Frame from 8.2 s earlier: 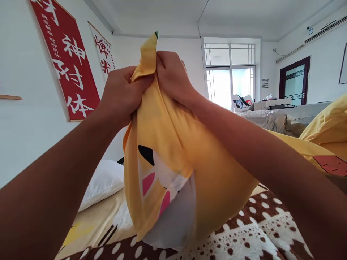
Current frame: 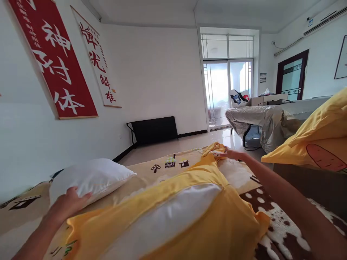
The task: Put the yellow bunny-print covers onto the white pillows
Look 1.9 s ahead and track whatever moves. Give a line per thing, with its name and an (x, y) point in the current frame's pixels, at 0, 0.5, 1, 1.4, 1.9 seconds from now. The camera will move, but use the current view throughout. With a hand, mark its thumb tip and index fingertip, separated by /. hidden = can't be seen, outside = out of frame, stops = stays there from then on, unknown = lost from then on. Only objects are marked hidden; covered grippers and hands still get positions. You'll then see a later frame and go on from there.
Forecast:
yellow bunny-print pillow cover: (179, 217) (175, 217) (172, 217) (175, 215) (180, 212)
white pillow: (168, 217) (168, 209) (168, 202) (171, 192) (173, 191)

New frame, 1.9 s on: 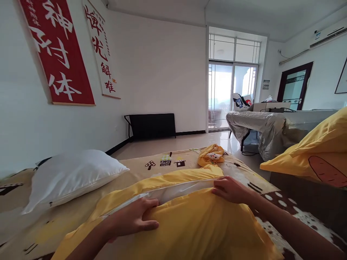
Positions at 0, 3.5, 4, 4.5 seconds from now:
yellow bunny-print pillow cover: (173, 217) (177, 208) stops
white pillow: (168, 194) hidden (156, 219) (156, 219)
right hand: (212, 192)/(220, 195) (226, 176)/(219, 171) (223, 175)/(219, 171) (223, 176)/(215, 171)

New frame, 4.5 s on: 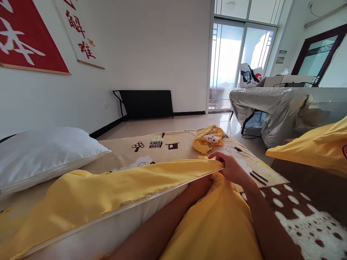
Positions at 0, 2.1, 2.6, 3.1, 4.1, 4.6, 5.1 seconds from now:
left hand: (212, 178)/(216, 173) (221, 187)/(223, 186) (216, 176)/(218, 178) unknown
right hand: (220, 169)/(210, 161) (222, 169)/(216, 167) (217, 166)/(211, 160) (218, 168)/(210, 161) (222, 169)/(214, 165) (219, 168)/(208, 161) (217, 167)/(206, 161)

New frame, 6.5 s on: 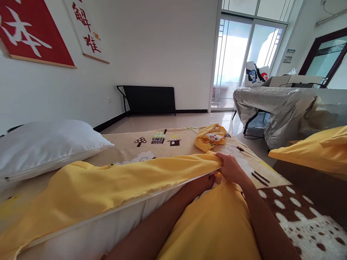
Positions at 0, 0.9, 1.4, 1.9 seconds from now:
white pillow: (127, 217) (125, 220) (123, 224) (121, 223)

